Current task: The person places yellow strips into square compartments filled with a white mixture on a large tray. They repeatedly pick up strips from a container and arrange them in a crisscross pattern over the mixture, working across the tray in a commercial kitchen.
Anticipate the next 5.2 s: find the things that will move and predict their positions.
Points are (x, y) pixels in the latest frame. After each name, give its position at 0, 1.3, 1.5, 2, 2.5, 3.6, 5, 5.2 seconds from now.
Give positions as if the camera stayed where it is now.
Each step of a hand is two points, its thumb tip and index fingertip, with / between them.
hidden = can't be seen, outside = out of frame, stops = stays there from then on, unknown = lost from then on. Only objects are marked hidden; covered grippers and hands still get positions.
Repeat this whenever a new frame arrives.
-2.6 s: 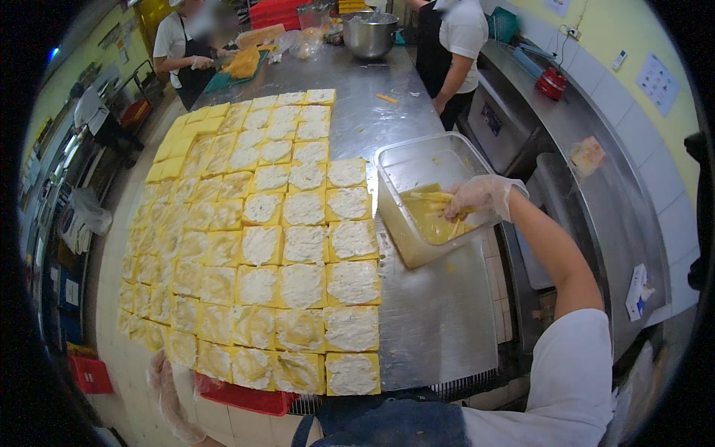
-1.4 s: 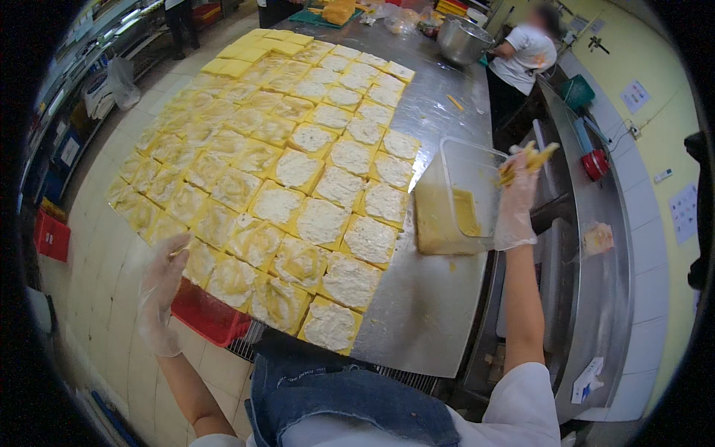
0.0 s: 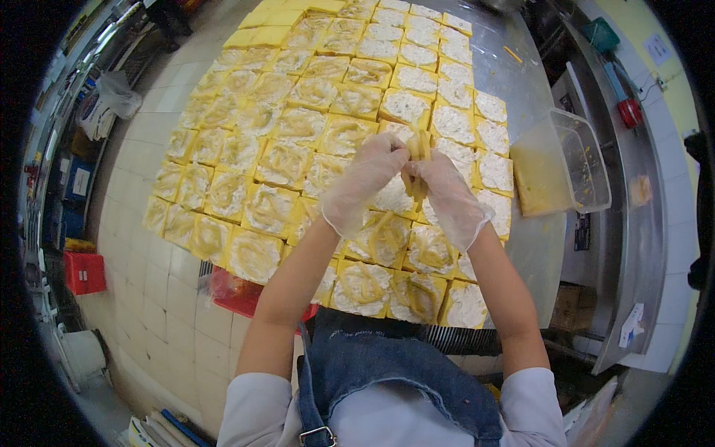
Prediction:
bunch of yellow strips: (419, 160) (421, 163) (424, 162) (421, 167) (427, 170) (425, 140) stops
left hand: (406, 152)/(402, 155) (406, 155)/(405, 157) (407, 165)/(406, 168) (387, 184)/(378, 178) (400, 169)/(395, 170) (392, 138)/(381, 130) (399, 136)/(393, 133) (392, 137)/(385, 127)
right hand: (405, 163)/(405, 163) (411, 163)/(412, 147) (414, 164)/(414, 153) (415, 181)/(419, 164) (423, 162)/(420, 164) (424, 135)/(424, 139) (418, 140)/(422, 143) (421, 143)/(430, 142)

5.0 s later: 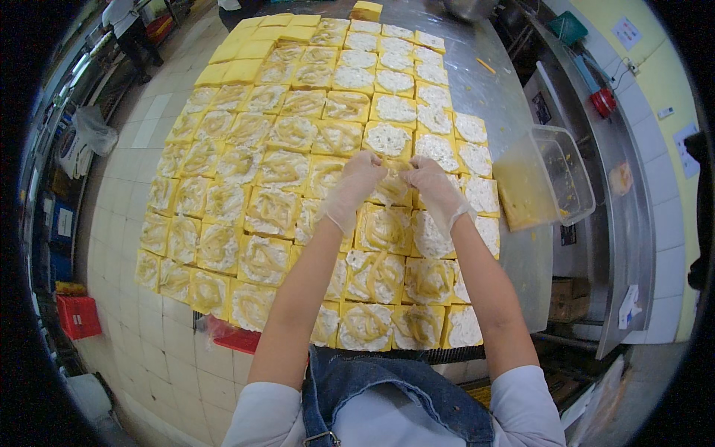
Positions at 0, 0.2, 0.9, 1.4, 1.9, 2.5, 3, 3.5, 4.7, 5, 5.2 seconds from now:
bunch of yellow strips: (404, 169) (407, 169) (404, 188) (412, 159) (397, 134) (420, 138) (403, 125) (391, 136) hidden hidden hidden
left hand: (383, 170)/(377, 167) (376, 171)/(367, 161) (396, 171)/(403, 168) (401, 152)/(402, 156) (389, 131)/(385, 134) (381, 131)/(369, 129) (400, 125)/(397, 129) (375, 135)/(373, 136) (337, 306)/(323, 293) (371, 341)/(355, 331) (392, 361)/(377, 352)
right hand: (403, 174)/(406, 176) (405, 175)/(413, 172) (402, 205)/(408, 196) (407, 165)/(408, 167) (394, 136)/(398, 143) (414, 133)/(409, 128) (403, 130)/(403, 122) (405, 131)/(404, 128) (531, 223)/(520, 216) (508, 189)/(503, 185) (502, 191)/(494, 185)

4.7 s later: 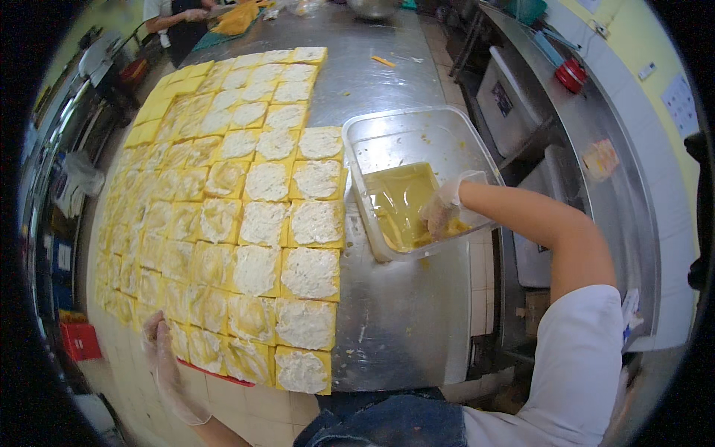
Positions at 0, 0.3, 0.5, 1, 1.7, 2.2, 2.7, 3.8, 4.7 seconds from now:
clear plastic tub: (419, 182) (419, 182) (419, 182) (419, 182) (412, 190) (411, 112) (393, 60) stops
bunch of yellow strips: hidden hidden hidden (405, 208) (419, 166) (408, 90) (389, 34) (292, 341) (292, 357)
left hand: (162, 325)/(160, 314) (183, 358)/(177, 348) (199, 381)/(193, 370) (248, 434)/(244, 426) (402, 247)/(357, 246) (395, 139)/(357, 130) (370, 55)/(344, 55) (302, 348)/(299, 345) (288, 367)/(286, 374)
right hand: (437, 244)/(429, 234) (391, 205)/(392, 200) (379, 210)/(374, 202) (404, 214)/(396, 208) (422, 178)/(412, 171) (420, 104)/(412, 105) (391, 33)/(386, 34) (294, 351)/(291, 346) (298, 359)/(300, 354)

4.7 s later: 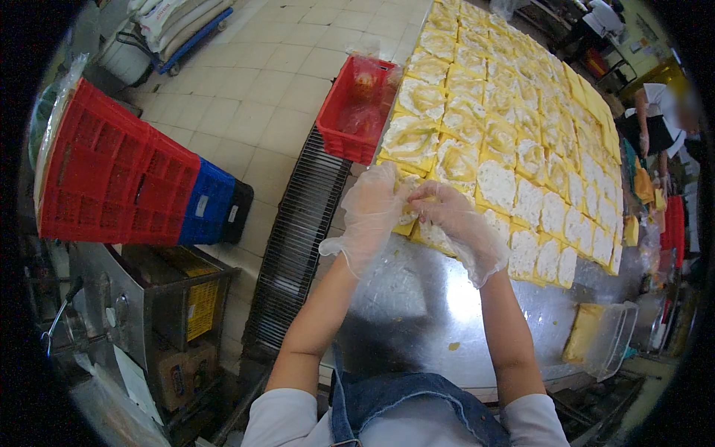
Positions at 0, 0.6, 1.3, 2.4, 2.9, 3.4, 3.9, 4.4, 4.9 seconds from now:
bunch of yellow strips: (416, 194) (427, 195) (425, 184) (453, 201) (444, 198) hidden hidden hidden hidden
left hand: (400, 185)/(389, 179) (414, 187)/(413, 173) (405, 189)/(398, 187) (447, 203)/(446, 206) (433, 203)/(423, 200) (403, 199)/(395, 193) (473, 246)/(461, 232) (521, 304)/(513, 294) (508, 325)/(502, 316)
right hand: (415, 202)/(412, 203) (419, 184)/(409, 192) (410, 185)/(415, 187) (453, 213)/(455, 193) (453, 211)/(457, 198) (565, 265)/(564, 248) (596, 318)/(595, 311) (580, 318)/(578, 311) (563, 308)/(561, 306)

